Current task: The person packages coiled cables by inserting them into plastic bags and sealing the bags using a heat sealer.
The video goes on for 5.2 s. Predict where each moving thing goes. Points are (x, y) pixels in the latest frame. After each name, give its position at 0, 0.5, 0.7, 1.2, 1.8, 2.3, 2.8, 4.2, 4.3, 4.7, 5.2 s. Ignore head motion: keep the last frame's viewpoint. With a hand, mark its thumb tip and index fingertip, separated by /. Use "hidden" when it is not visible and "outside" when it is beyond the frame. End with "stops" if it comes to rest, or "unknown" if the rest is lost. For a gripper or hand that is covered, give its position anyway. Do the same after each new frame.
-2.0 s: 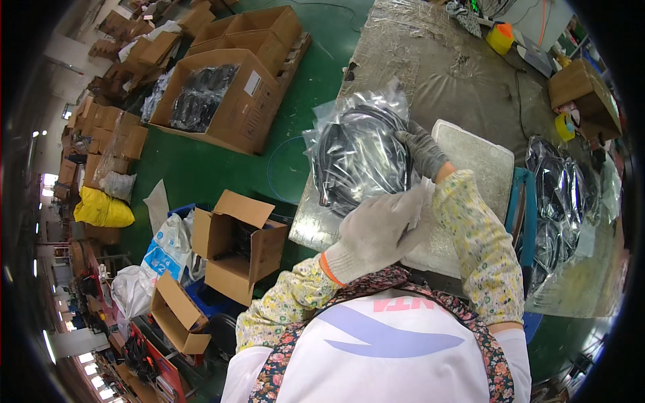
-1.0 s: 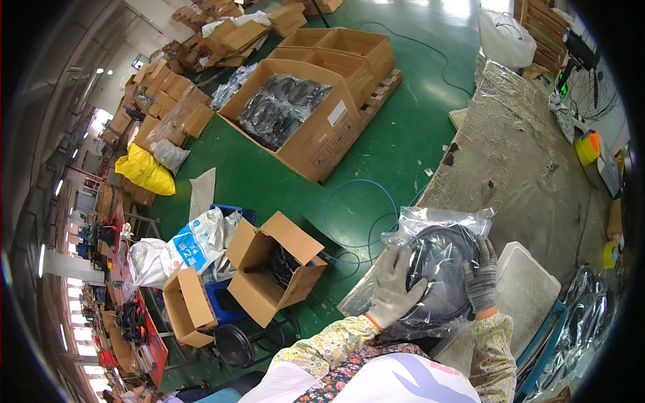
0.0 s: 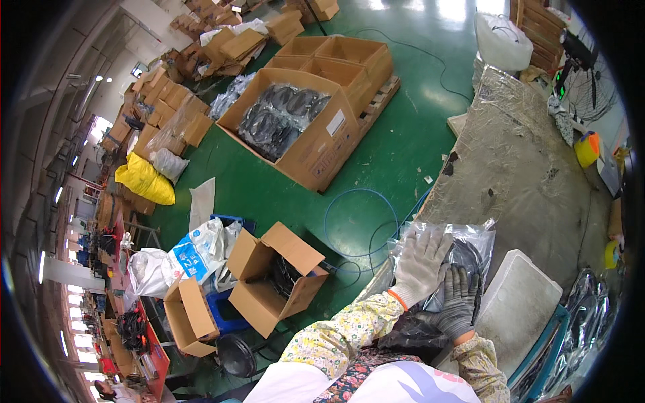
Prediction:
black cable coil in clear bag: hidden hidden hidden (543, 372) (543, 372) hidden (520, 378) (491, 350) (491, 350) (505, 352) (506, 351)
left hand: (449, 264)/(450, 233) (449, 294)/(449, 262) (431, 286)/(439, 261) (484, 349)/(496, 325) (493, 369)/(505, 353) (500, 365)/(512, 345) (513, 350)/(523, 342) (541, 328)/(535, 319) (540, 328)/(535, 318) (500, 352)/(516, 330) (499, 349)/(513, 328)
right hand: (420, 318)/(451, 269) (434, 338)/(454, 315) (428, 360)/(438, 347) outside (534, 400)/(535, 394) unknown

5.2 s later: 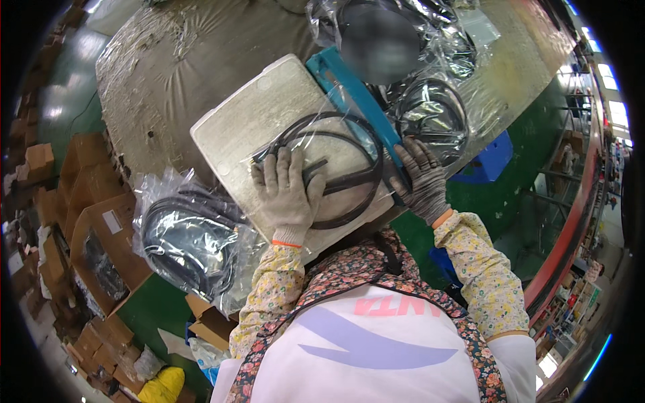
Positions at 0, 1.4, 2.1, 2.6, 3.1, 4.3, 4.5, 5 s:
black cable coil in clear bag: (324, 171) (196, 248) (199, 238) (199, 234) (184, 243) stops
black cable coil in clear bag: (431, 116) (431, 116) (431, 116) (431, 116) (431, 116) (531, 141) (362, 206) (314, 261)
teal heat sealer: (363, 116) (383, 130) stops
left hand: (320, 176)/(298, 151) (160, 308)/(145, 300) (189, 240)/(160, 224) (174, 240)/(149, 228) (286, 247)/(250, 222) (379, 208)/(339, 157) (263, 224)/(250, 163) (184, 214)/(198, 195)
right hand: (396, 179)/(400, 146) (233, 205)/(206, 197) (193, 244)/(170, 221) (183, 247)/(162, 228) (452, 168)/(445, 169) unknown

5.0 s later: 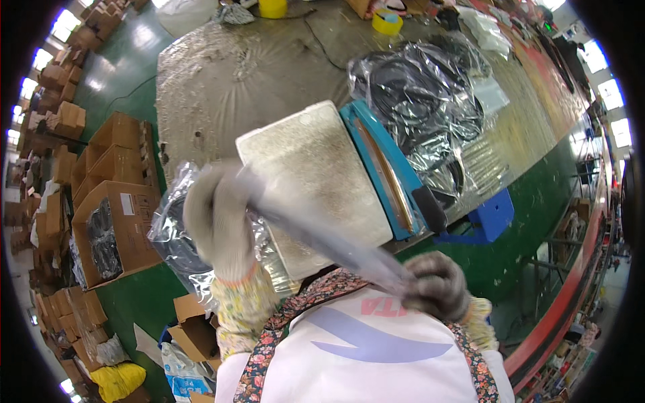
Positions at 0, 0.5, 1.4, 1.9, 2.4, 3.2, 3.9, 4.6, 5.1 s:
stack of bagged black cable coils: (181, 232) (181, 232) (181, 232) (181, 232) (181, 232) (181, 232) (181, 232) (192, 234) (213, 239)
black cable coil in clear bag: (324, 234) (338, 209) (348, 202) (339, 202) (342, 198) (259, 214) (213, 233) (212, 230) hidden
teal heat sealer: (389, 169) (389, 169) (381, 164) (377, 164) (383, 157) (396, 168) stops
left hand: (242, 176)/(253, 170) (371, 147)/(365, 150) (348, 189)/(327, 156) (336, 198)/(316, 168) (339, 190)/(319, 164) (289, 328)/(267, 332) (203, 295)/(181, 283) (212, 238)/(195, 215) (220, 280)/(219, 257)
right hand: (400, 303)/(412, 292) (426, 222)/(411, 220) (397, 222)/(412, 187) (396, 225)/(407, 189) (405, 222)/(410, 182) (264, 215)/(246, 206) (245, 212)/(226, 208) (223, 253)/(215, 221) (289, 242)/(306, 227)

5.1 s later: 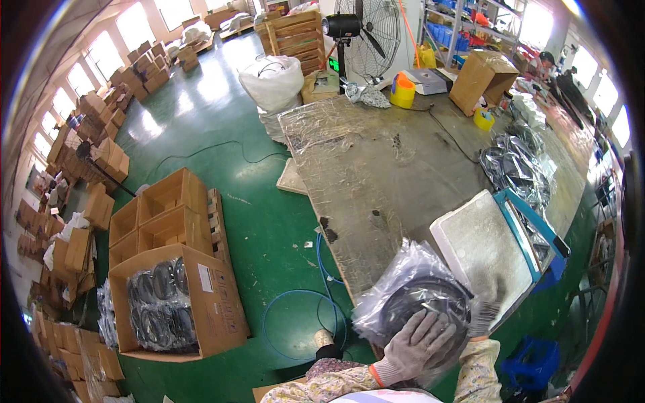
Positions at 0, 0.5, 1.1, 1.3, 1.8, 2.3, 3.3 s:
stack of bagged black cable coils: (419, 312) (424, 314) (377, 237) (371, 195) (396, 133) (416, 114) (420, 114)
left hand: (432, 349)/(444, 323) (381, 328)/(357, 296) (340, 210)/(342, 210) (333, 167)/(336, 171) (366, 107)/(370, 118) (382, 101)/(384, 110) (300, 180)/(302, 177)
right hand: (485, 297)/(491, 284) (464, 346)/(468, 340) (404, 284)/(402, 280) (390, 242)/(386, 240) (390, 180)/(389, 178) (375, 190)/(384, 190) (377, 207)/(374, 205)

